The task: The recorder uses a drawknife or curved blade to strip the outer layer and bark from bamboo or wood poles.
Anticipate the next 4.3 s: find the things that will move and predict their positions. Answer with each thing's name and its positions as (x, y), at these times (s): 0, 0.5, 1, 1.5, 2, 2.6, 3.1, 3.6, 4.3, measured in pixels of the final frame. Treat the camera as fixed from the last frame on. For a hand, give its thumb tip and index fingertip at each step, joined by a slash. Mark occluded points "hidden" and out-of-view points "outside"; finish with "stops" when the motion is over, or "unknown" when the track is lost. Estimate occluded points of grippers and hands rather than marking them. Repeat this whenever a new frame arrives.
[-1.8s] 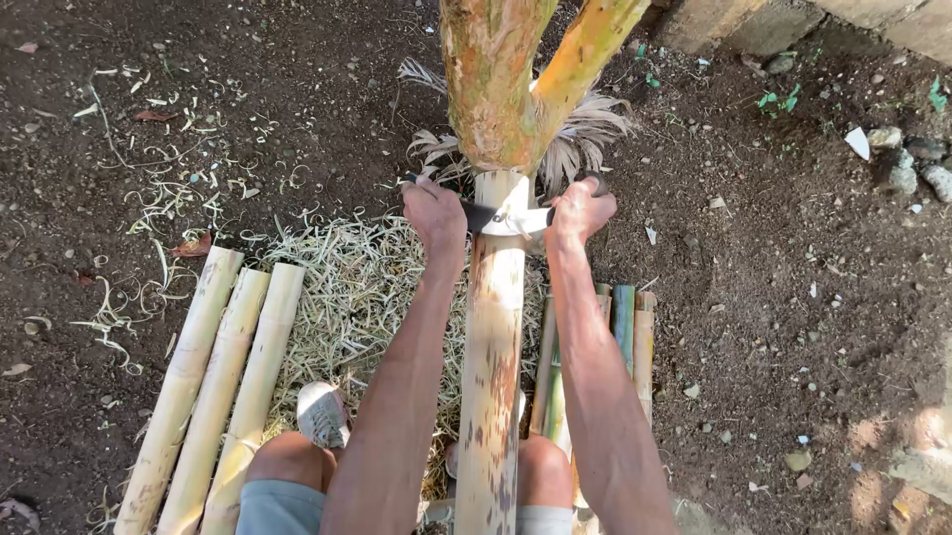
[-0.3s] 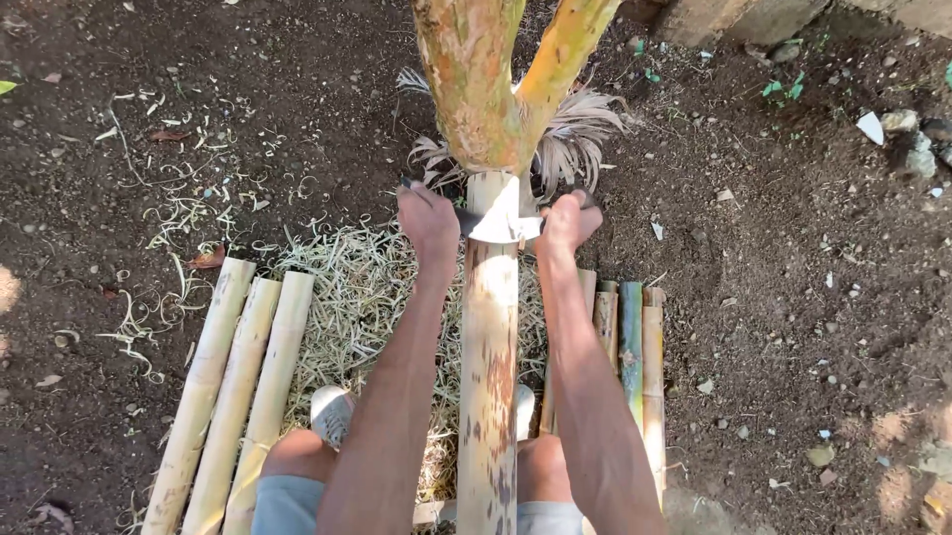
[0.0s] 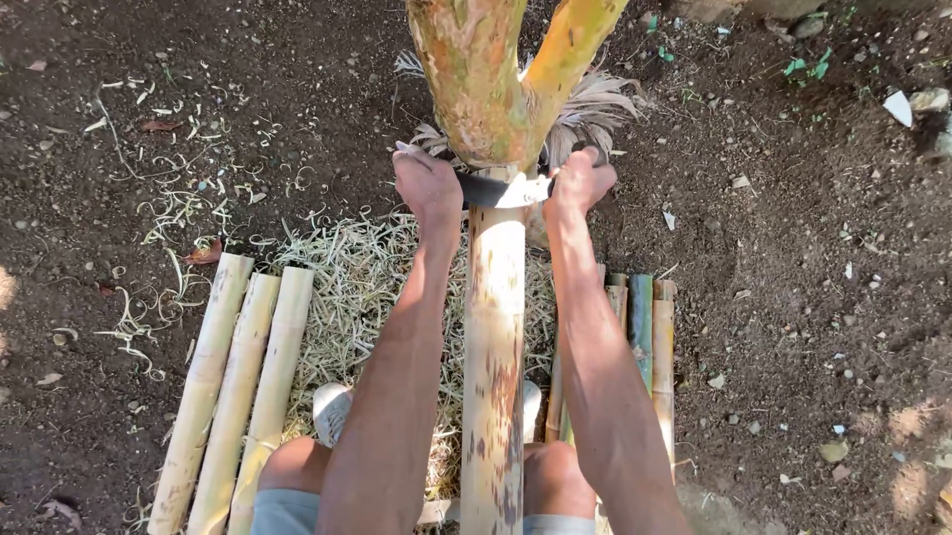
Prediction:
curved sickle blade: (509, 192) (504, 238) (503, 239) (506, 197) (517, 292) (610, 439) hidden hidden outside
peeled bamboo pole with dark spots: (494, 364) (489, 381) (487, 380) (494, 370) (486, 395) (484, 434) (491, 460) (494, 411) (561, 426)
left hand: (415, 145)/(425, 162) (415, 196)/(426, 201) (406, 194)/(415, 207) (414, 148)/(422, 160) (466, 250)/(461, 248) (510, 498)/(505, 457) (518, 533)/(505, 484) (521, 506)/(476, 437) outside/(410, 509)
right hand: (593, 149)/(588, 159) (573, 196)/(567, 199) (571, 194)/(564, 198) (570, 150)/(564, 156) (588, 275)/(585, 277) (661, 499)/(656, 486) unknown

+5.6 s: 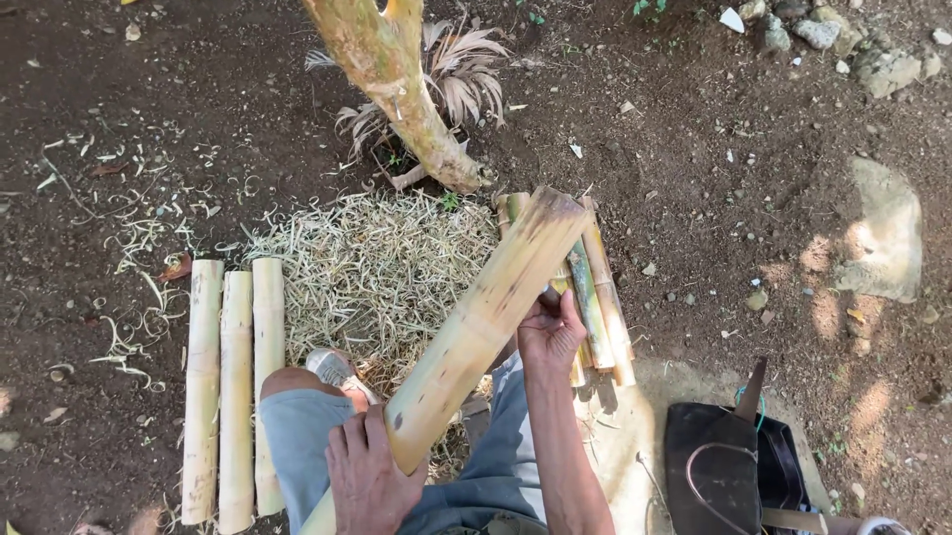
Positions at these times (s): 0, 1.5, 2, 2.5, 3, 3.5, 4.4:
curved sickle blade: (547, 300) (466, 282) (599, 283) (626, 361) (623, 373) (626, 390) (639, 422)
peeled bamboo pole with dark spots: (458, 357) (414, 342) (324, 387) (267, 421) (298, 411) (314, 383) (316, 360)
left hand: (422, 457)/(381, 396) (400, 467)/(351, 435) (351, 470)/(315, 444) (304, 527)/(287, 514) (303, 437)/(294, 439) (318, 469)/(328, 474) (302, 497)/(302, 487)
right hand: (571, 291)/(564, 286) (490, 278)/(499, 266) (637, 309)/(639, 305) (627, 387)/(633, 384) (661, 394)/(640, 389) (660, 409)/(645, 405) (676, 450)/(656, 443)

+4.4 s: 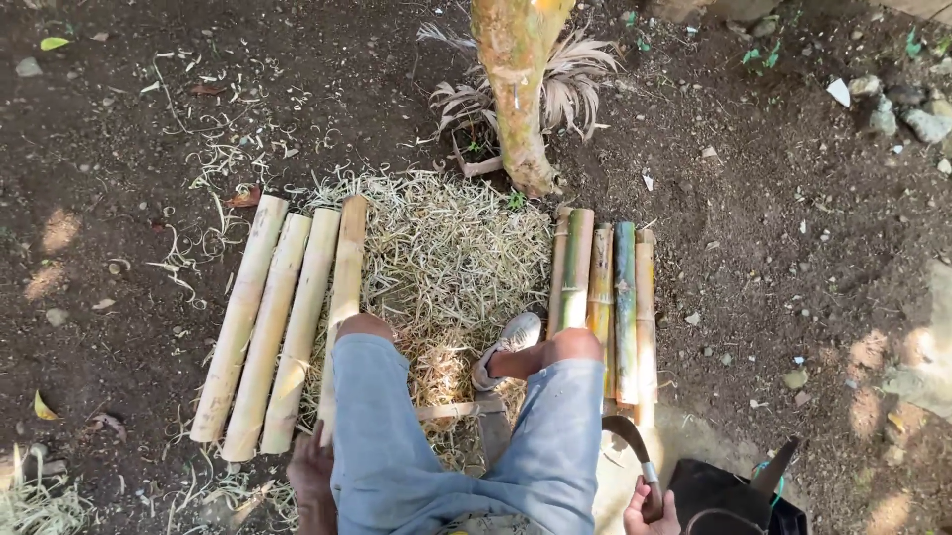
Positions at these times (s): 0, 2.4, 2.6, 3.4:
curved sickle blade: (641, 450) (600, 220) (613, 241) (635, 435)
peeled bamboo pole with dark spots: (344, 312) (360, 277) stops
thick green unpeeled bamboo pole: (574, 297) (574, 297) (572, 309) (605, 343)
right hand: (673, 487)/(654, 476) (601, 234)/(605, 242) (611, 266)/(616, 269) (615, 478)/(619, 484)

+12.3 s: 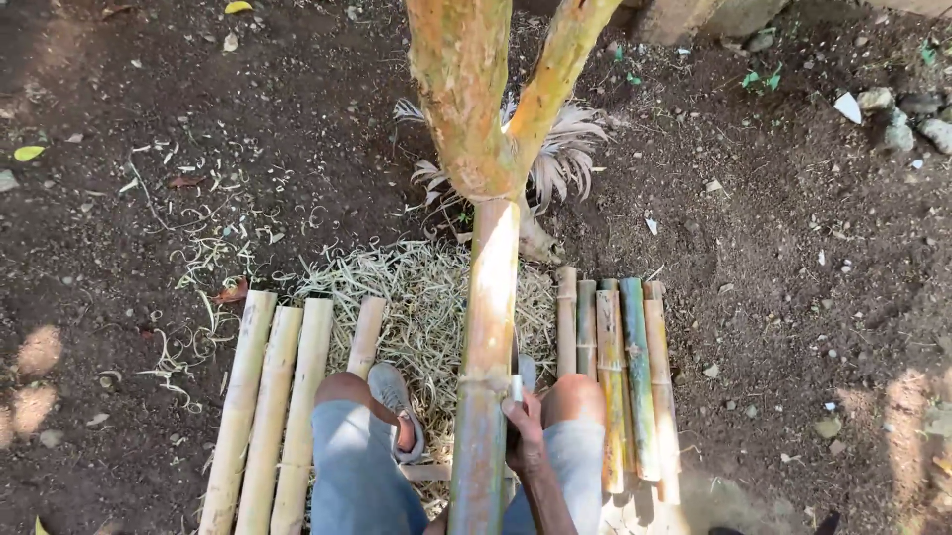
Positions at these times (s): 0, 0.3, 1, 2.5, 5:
curved sickle blade: (516, 364) (522, 341) (527, 324) (521, 306) (493, 331)
thick green unpeeled bamboo pole: (485, 372) (491, 370) (492, 368) (495, 361) (450, 329)
right hand: (508, 404)/(497, 386) (498, 387)/(496, 367) (502, 360)/(502, 350) (491, 352)/(500, 327) (479, 366)/(489, 368)

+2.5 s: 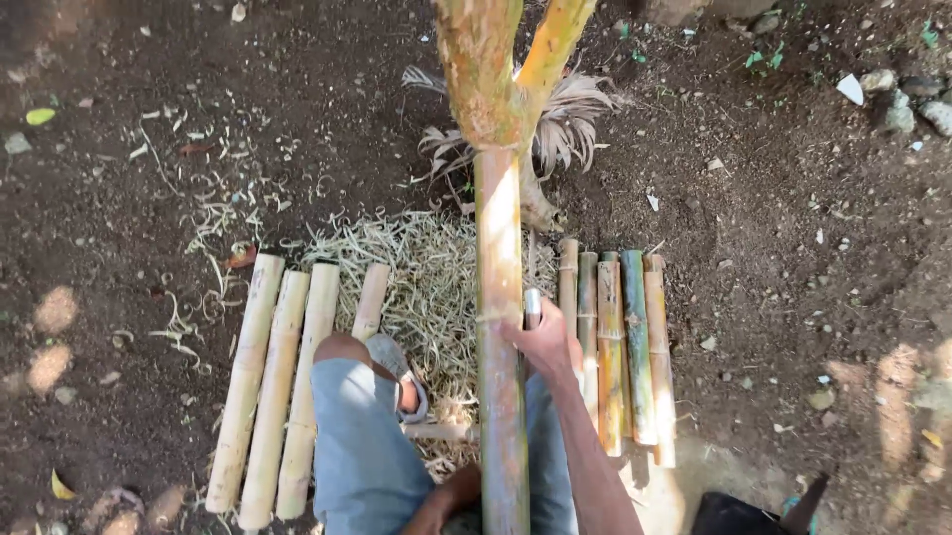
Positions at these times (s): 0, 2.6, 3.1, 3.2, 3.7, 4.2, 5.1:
curved sickle blade: (531, 279) (501, 303) (527, 297) (532, 287) (505, 315) (521, 298) (587, 312)
thick green unpeeled bamboo pole: (501, 334) (459, 299) (486, 327) (490, 321) (468, 333) (478, 343) (487, 349)
right hand: (498, 323)/(508, 300) (486, 337)/(495, 339) (496, 345)/(508, 321) (497, 331)/(508, 317) (469, 341)/(487, 336) (481, 325)/(493, 323) (559, 372)/(554, 354)

